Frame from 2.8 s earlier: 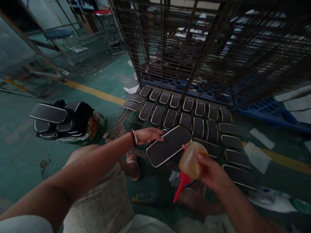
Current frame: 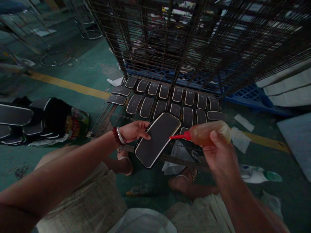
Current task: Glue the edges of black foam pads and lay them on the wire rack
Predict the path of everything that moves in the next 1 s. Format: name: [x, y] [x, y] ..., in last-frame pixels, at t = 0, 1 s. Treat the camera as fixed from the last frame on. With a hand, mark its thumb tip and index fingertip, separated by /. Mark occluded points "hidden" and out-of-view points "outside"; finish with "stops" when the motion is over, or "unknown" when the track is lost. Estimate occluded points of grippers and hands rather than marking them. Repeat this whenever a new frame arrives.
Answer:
black foam pad with white edge: [158, 139] [153, 135]
glue squeeze bottle with red nozzle: [207, 133] [197, 141]
left hand: [151, 141]/[157, 133] [150, 130]/[155, 124]
right hand: [210, 130]/[213, 126] [198, 141]/[202, 130]

